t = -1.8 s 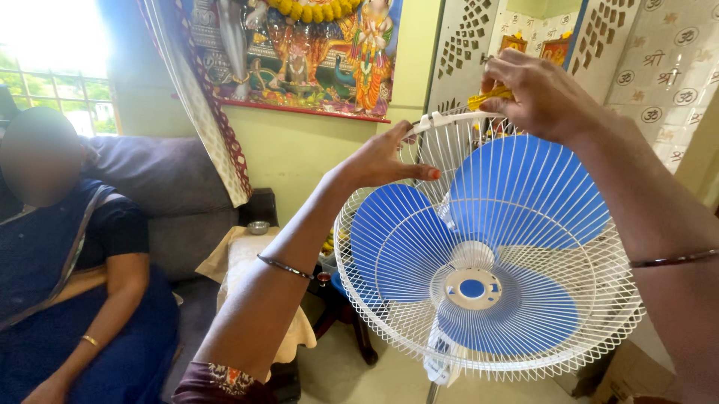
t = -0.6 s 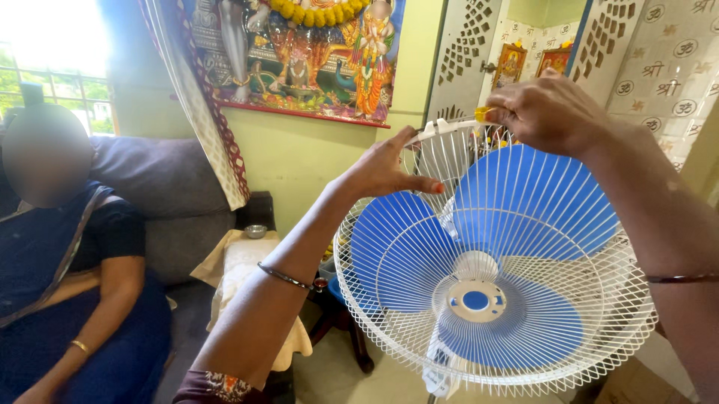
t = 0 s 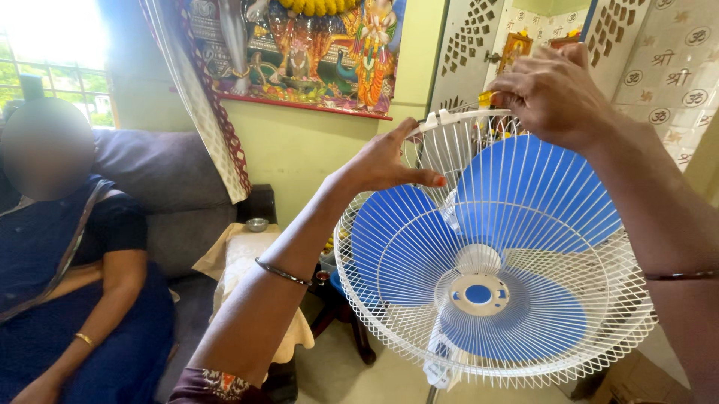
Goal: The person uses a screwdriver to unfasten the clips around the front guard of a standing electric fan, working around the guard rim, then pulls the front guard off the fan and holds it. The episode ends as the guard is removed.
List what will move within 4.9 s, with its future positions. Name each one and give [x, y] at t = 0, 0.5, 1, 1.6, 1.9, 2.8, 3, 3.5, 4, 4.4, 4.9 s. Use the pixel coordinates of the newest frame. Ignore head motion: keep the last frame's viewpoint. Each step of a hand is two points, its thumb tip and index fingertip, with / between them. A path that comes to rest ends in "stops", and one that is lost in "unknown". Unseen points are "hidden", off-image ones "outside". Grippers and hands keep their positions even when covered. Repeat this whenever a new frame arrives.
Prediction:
right hand: [496, 104]/[493, 94] [496, 111]/[496, 101] [491, 108]/[497, 100] [491, 101]/[499, 101] [505, 100]/[500, 100] [505, 113]/[500, 106] [503, 115]/[500, 103] [511, 111]/[511, 97] [513, 103]/[505, 103] [499, 105]/[497, 101] [495, 109]/[489, 98]

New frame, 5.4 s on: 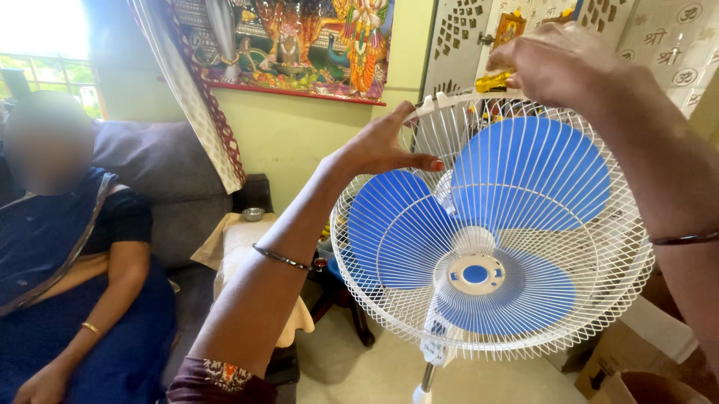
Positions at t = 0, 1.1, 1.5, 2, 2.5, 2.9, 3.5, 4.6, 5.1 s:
left hand: [435, 170]/[410, 104] [437, 168]/[414, 105] [437, 168]/[414, 105] [436, 169]/[411, 103] [435, 168]/[412, 105] [435, 164]/[412, 98] [439, 158]/[413, 88] stops
right hand: [513, 81]/[497, 68] [510, 87]/[500, 70] [512, 78]/[498, 65] [523, 80]/[508, 76] [517, 76]/[505, 61] [510, 85]/[500, 71] [513, 73]/[498, 59] [509, 67]/[512, 66] [502, 81]/[501, 65]

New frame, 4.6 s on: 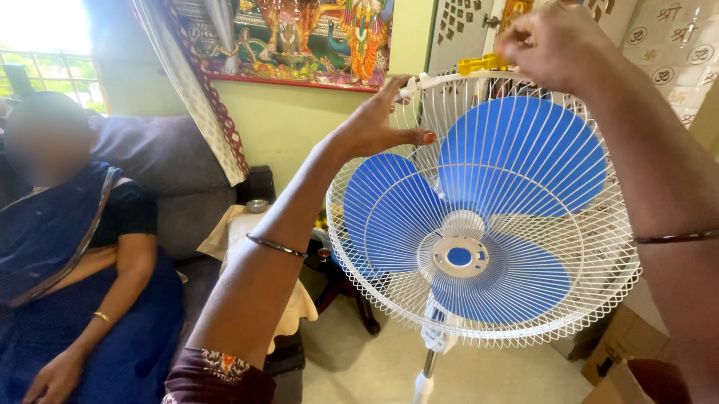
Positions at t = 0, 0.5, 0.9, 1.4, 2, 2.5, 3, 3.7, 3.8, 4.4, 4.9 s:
right hand: [501, 50]/[504, 49] [493, 65]/[492, 48] [495, 61]/[494, 51] [505, 61]/[499, 48] [496, 61]/[488, 46] [491, 64]/[482, 51] [496, 57]/[499, 54] [493, 50]/[491, 45] [497, 54]/[500, 51] [503, 59]/[501, 54] [496, 65]/[488, 52]

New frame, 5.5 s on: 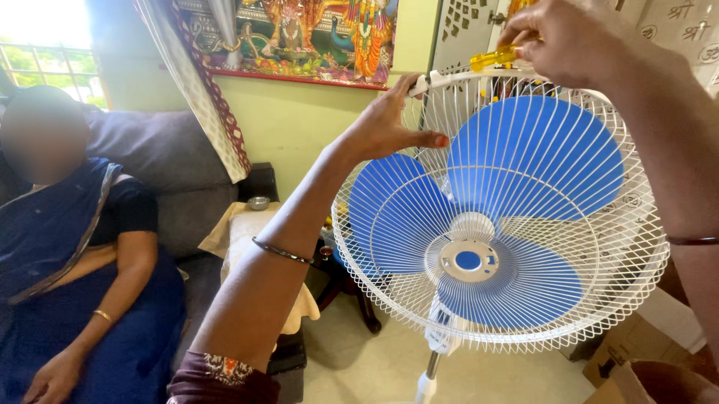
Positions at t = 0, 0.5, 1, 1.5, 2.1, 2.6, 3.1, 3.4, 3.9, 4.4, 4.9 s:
left hand: [441, 149]/[414, 74] [441, 147]/[414, 73] [460, 71]/[469, 31] [469, 60]/[469, 32] [423, 90]/[426, 73] [423, 91]/[427, 71] [428, 87]/[427, 65] [431, 90]/[430, 71] [429, 90]/[432, 65] [429, 90]/[430, 75] [429, 90]/[430, 69]
right hand: [524, 54]/[509, 43] [508, 58]/[504, 38] [498, 61]/[503, 34] [501, 54]/[512, 55] [506, 59]/[500, 41] [513, 59]/[501, 44] [502, 53]/[510, 52] [511, 57]/[522, 60] [495, 68]/[493, 55] [501, 60]/[500, 50] [500, 71]/[498, 59]

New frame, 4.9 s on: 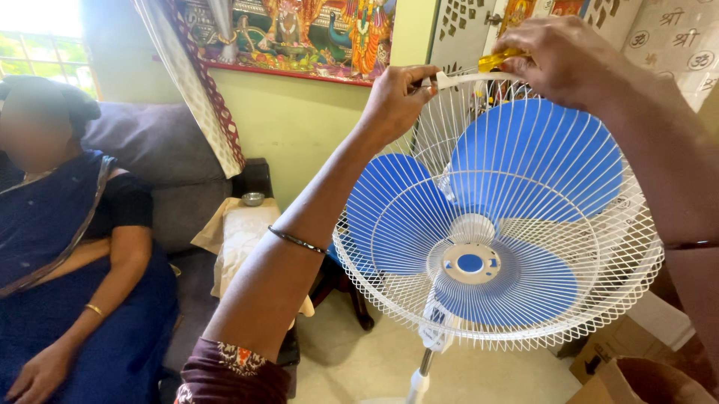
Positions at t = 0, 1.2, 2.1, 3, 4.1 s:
left hand: [435, 90]/[436, 69] [413, 90]/[421, 78] [422, 91]/[426, 82] stops
right hand: [506, 73]/[503, 61] [520, 57]/[514, 44] [523, 62]/[522, 41] [529, 62]/[527, 43] [518, 69]/[516, 43]

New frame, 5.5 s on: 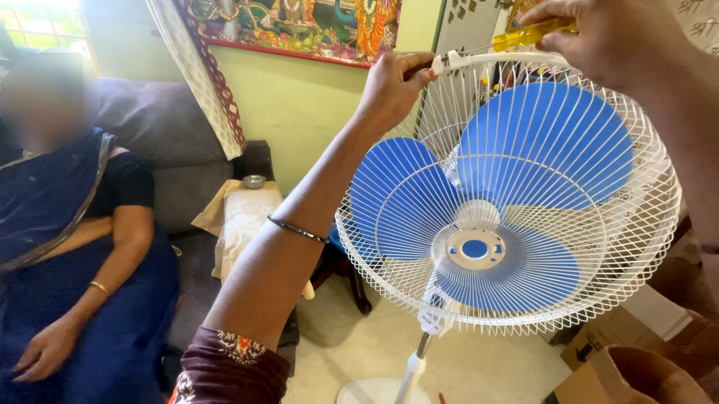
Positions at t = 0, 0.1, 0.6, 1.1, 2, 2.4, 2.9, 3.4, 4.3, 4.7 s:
yellow-handled screwdriver: [510, 40] [514, 39] [509, 44] [517, 44] [562, 33] [648, 325] [643, 303] [650, 303] [556, 342] [561, 329]
white wire fan guard: [481, 229] [483, 229] [483, 232] [487, 231] [483, 222] [475, 222] [461, 223] [465, 219] [449, 230] [457, 237]
left hand: [433, 70]/[434, 51] [433, 73]/[435, 56] [435, 73]/[435, 54] [438, 75]/[440, 54] [429, 68]/[426, 55] [423, 70]/[415, 67] [409, 74]/[405, 65] [414, 64]/[396, 84] [396, 252]/[399, 255] [408, 270]/[410, 272]
right hand: [538, 45]/[529, 19] [546, 43]/[533, 24] [528, 53]/[527, 24] [543, 47]/[532, 20] [578, 56]/[588, 27] [622, 307]/[627, 309] [596, 298]/[608, 308] [605, 302]/[616, 314] [514, 333]/[541, 331] [522, 324]/[541, 306]

